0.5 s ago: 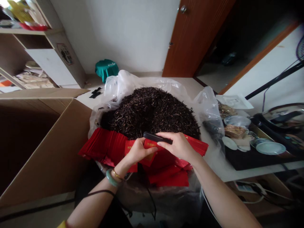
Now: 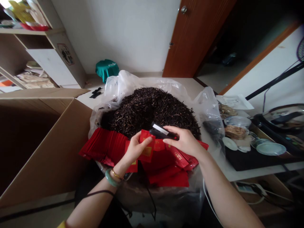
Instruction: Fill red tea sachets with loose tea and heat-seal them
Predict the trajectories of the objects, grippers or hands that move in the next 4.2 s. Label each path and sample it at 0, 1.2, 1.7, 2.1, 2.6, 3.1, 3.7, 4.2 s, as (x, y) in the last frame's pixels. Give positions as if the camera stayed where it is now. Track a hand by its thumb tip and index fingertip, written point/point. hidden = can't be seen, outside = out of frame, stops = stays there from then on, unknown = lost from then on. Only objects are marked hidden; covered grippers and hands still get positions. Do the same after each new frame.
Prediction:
black handheld heat sealer: (164, 132) hidden (182, 143) stops
red tea sachet with gold label: (146, 147) (149, 154) (132, 138) hidden hidden hidden hidden hidden
red tea sachet with gold label: (160, 145) (160, 145) (160, 145) (153, 153) (155, 156) (148, 148) (145, 156) (145, 140)
left hand: (153, 138)/(150, 137) (150, 135)/(146, 147) (121, 123)/(122, 131) unknown
right hand: (164, 140)/(162, 127) (156, 140)/(157, 144) (157, 149)/(154, 138) (155, 152)/(153, 139) (158, 138)/(155, 137) (160, 134)/(155, 122) (158, 139)/(146, 137) (161, 131)/(162, 120)

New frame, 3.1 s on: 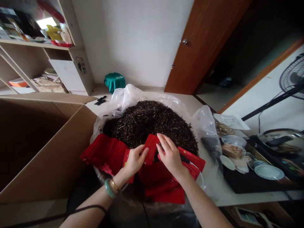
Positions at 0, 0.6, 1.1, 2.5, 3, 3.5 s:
red tea sachet with gold label: (151, 149) (148, 153) (148, 144) (149, 154) (150, 154) (146, 143)
left hand: (149, 149)/(146, 157) (148, 150)/(149, 150) (148, 148)/(142, 148) (150, 150)/(152, 150) (151, 150)/(152, 149) (136, 138)/(130, 131)
right hand: (158, 145)/(155, 133) (157, 149)/(146, 145) (160, 142)/(161, 132) (159, 146)/(152, 140) (159, 145)/(154, 142) (153, 148)/(154, 148)

